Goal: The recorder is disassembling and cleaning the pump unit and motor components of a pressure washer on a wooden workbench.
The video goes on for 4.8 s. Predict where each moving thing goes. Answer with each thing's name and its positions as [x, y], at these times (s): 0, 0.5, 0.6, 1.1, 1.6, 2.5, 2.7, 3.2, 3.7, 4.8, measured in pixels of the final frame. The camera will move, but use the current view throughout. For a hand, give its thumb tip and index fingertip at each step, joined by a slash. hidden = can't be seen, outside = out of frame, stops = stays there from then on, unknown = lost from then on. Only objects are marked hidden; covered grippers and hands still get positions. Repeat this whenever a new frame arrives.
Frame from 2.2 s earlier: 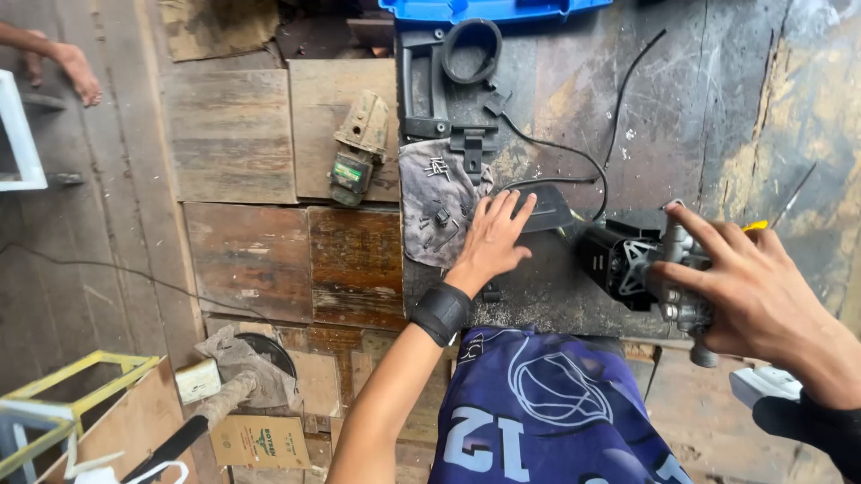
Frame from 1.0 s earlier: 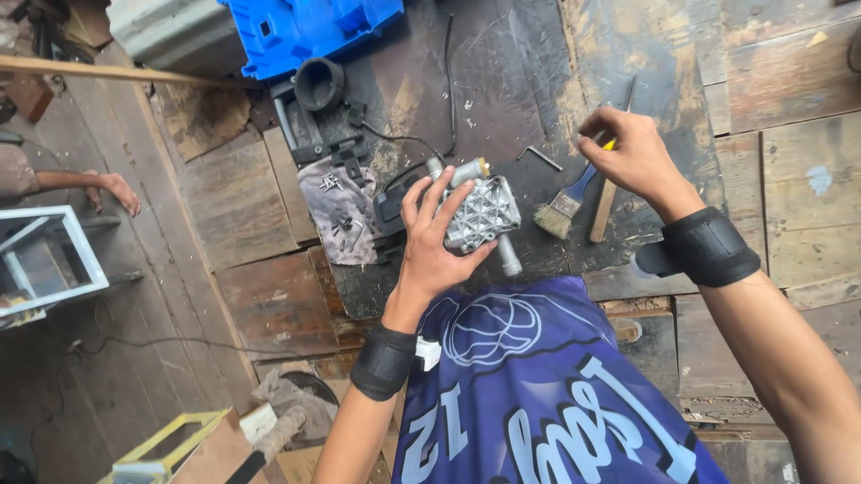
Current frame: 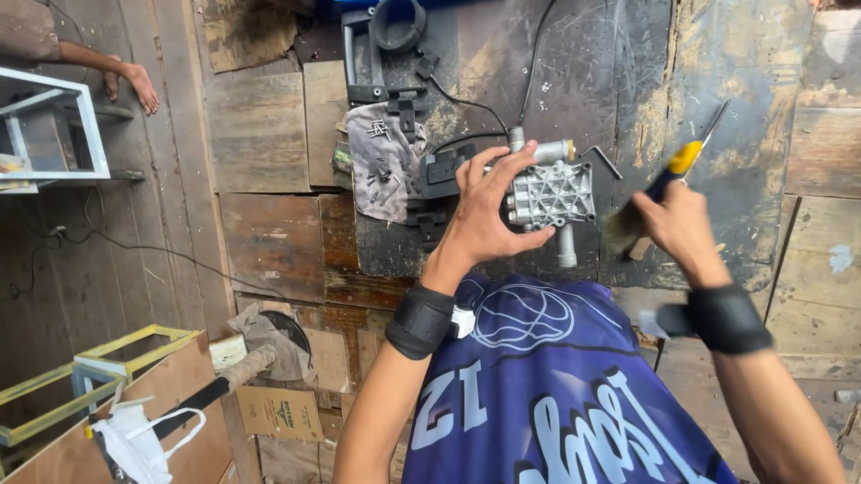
silver pump and black motor assembly: [549, 195] [547, 198] [547, 198] [570, 178] [575, 178] [553, 207] [560, 209] [552, 213] [543, 211] [580, 218]
blue and yellow paintbrush: [657, 191] [583, 331] [530, 336] [450, 272] [460, 263] [566, 252] [566, 263] [606, 228] [545, 201] [576, 111]
left hand: [546, 234]/[534, 155] [535, 233]/[560, 154] [535, 235]/[568, 157] [564, 216]/[594, 123] [562, 224]/[595, 133] [515, 279]/[503, 181] [557, 274]/[538, 186] [564, 259]/[522, 181] [560, 260]/[539, 201] [550, 266]/[540, 196]
right hand: [638, 194]/[655, 200] [573, 314]/[555, 288] [532, 344]/[513, 312] [473, 267]/[476, 229] [475, 267]/[469, 235] [555, 253]/[587, 256] [564, 269]/[590, 266] [575, 233]/[569, 210] [541, 230]/[536, 213] [547, 174]/[541, 163]

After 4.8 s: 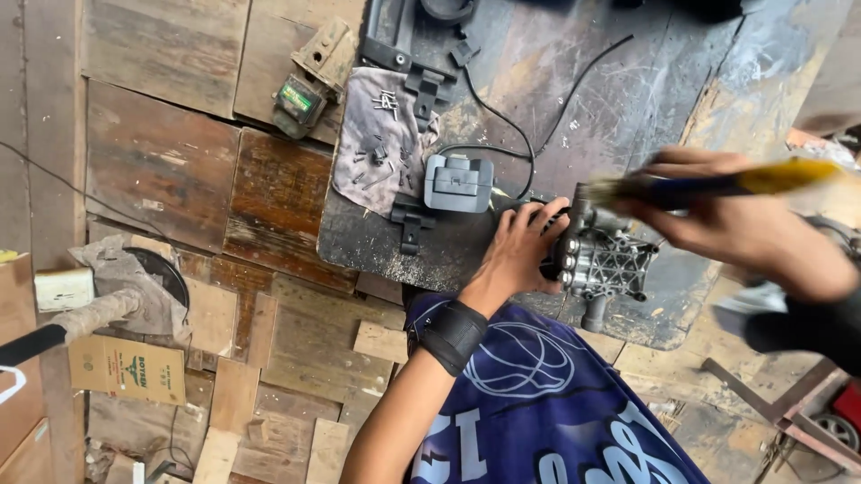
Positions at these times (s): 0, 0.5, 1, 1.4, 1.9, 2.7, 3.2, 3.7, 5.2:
silver pump and black motor assembly: [603, 258] [587, 254] [567, 230] [560, 215] [548, 200] [516, 197] [522, 218] [499, 222] [528, 216]
blue and yellow paintbrush: [700, 186] [767, 328] [657, 354] [618, 338] [575, 323] [660, 283] [660, 255] [661, 270] [629, 257]
left hand: [549, 289]/[562, 220] [545, 291]/[557, 217] [543, 267]/[555, 203] [540, 257]/[557, 218] [527, 250]/[544, 216] [516, 242]/[526, 213] [514, 244]/[523, 213] [474, 234]/[478, 208] [525, 242]/[525, 219]
right hand: [614, 221]/[603, 204] [695, 313]/[705, 269] [653, 321]/[668, 290] [613, 303]/[635, 281] [581, 287]/[596, 262] [633, 273]/[652, 250] [642, 259]/[655, 225] [639, 270]/[648, 224] [607, 264]/[613, 258]

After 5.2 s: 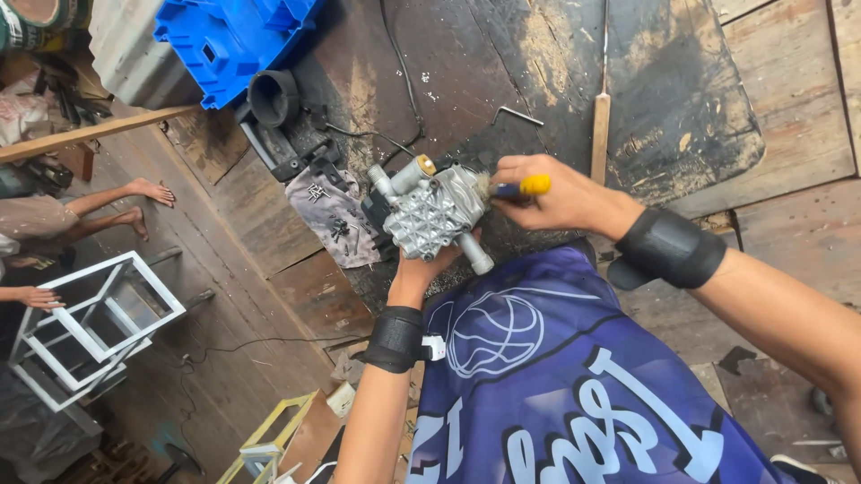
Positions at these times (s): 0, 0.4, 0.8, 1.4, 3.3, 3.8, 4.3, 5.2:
silver pump and black motor assembly: [433, 212] [428, 207] [431, 196] [459, 192] [478, 175] [443, 188] [457, 183] [473, 186]
blue and yellow paintbrush: [511, 187] [499, 197] [519, 197] [569, 173] [609, 137] stops
long wooden-handled screwdriver: [601, 108] [601, 108] [601, 108] [601, 108] [646, 169] [542, 262] [498, 252] [624, 220]
left hand: [473, 220]/[461, 200] [475, 224]/[465, 197] [476, 219]/[462, 196] [485, 226]/[457, 186] [501, 224]/[445, 169] [479, 223]/[462, 191] [488, 223]/[458, 180] [492, 234]/[438, 172]
right hand: [498, 209]/[500, 198] [518, 213]/[502, 189] [519, 222]/[518, 209] [588, 216]/[614, 197] [723, 138]/[740, 123] [557, 257]/[593, 225] [502, 254]/[519, 235] [500, 232]/[492, 176]

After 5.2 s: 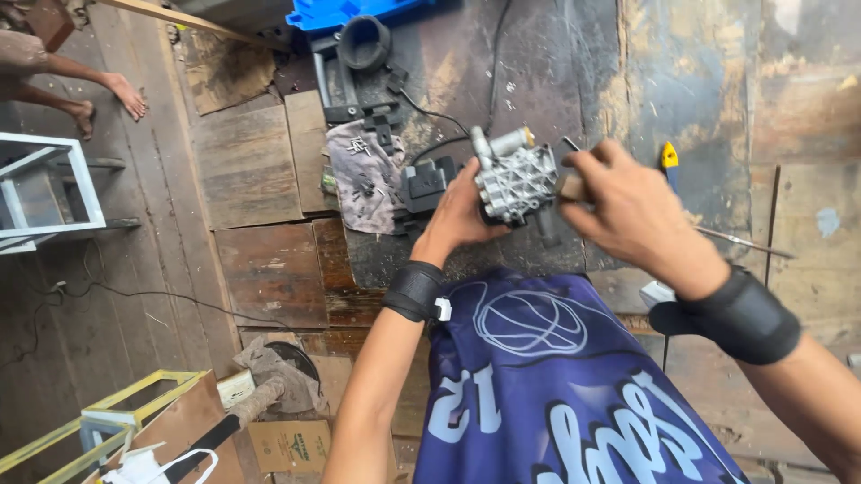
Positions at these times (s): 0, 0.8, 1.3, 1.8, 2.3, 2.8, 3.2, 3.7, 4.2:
silver pump and black motor assembly: [515, 183] [560, 179] [522, 177] [515, 174] [510, 176] [518, 184] [523, 184] [537, 174] [551, 174]
black wired switch box: [426, 184] [438, 205] [464, 224] [507, 245] [578, 248] [598, 242] [577, 258] [539, 250] [539, 250]
long wooden-handled screwdriver: [679, 226] [593, 162] [598, 151] [592, 145] [598, 151] [640, 147] [660, 142] [638, 161] [653, 257]
left hand: [511, 231]/[490, 157] [466, 233]/[447, 190] [474, 257]/[463, 198] [526, 282]/[494, 225] [609, 269]/[563, 244] [626, 245]/[554, 223] [578, 269]/[544, 224] [510, 236]/[499, 141] [532, 216]/[526, 123]
right hand: [562, 207]/[578, 157] [579, 226]/[576, 114] [544, 204]/[501, 129] [541, 194]/[493, 122] [536, 199]/[483, 126] [554, 204]/[498, 124] [564, 201]/[511, 127] [555, 205]/[512, 144] [687, 231]/[687, 213]

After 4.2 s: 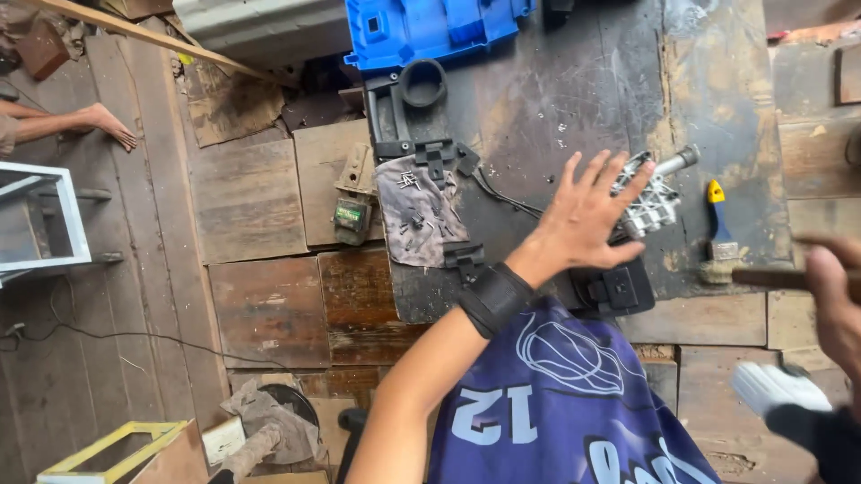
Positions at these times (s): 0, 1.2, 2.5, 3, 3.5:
silver pump and black motor assembly: [643, 202] [625, 185] [613, 198] stops
long wooden-handled screwdriver: [767, 277] [556, 299] hidden hidden [760, 226]
small screw: hidden hidden [417, 237] [426, 232] [455, 250]
left hand: [642, 241]/[649, 157] [634, 217]/[631, 150] [421, 239]/[417, 228] [426, 234]/[425, 226] [457, 255]/[459, 234]
right hand: [805, 254]/[796, 238] [540, 298]/[537, 272] unknown

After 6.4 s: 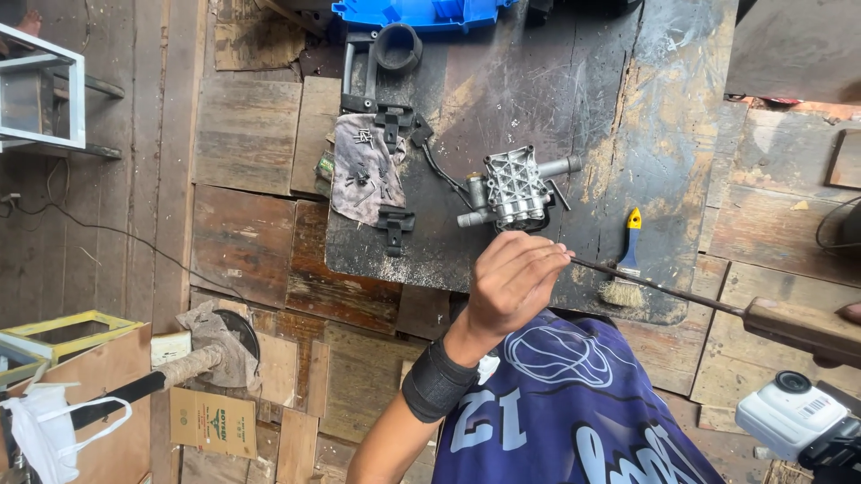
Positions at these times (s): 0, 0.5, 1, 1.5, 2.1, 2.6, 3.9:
silver pump and black motor assembly: [514, 188] [514, 188] [526, 190] [528, 179] [537, 180] [494, 175] [483, 171]
long wooden-handled screwdriver: hidden [722, 316] [657, 258] [602, 225] [588, 213] [532, 201] [523, 209]
small screw: [568, 257] [552, 262] [536, 234] [517, 219] hidden hidden hidden
left hand: [568, 257]/[566, 256] [563, 269]/[564, 247] [534, 194]/[538, 159] [544, 184]/[548, 146] [554, 182]/[558, 145] [560, 214]/[574, 175] [539, 218]/[535, 193]

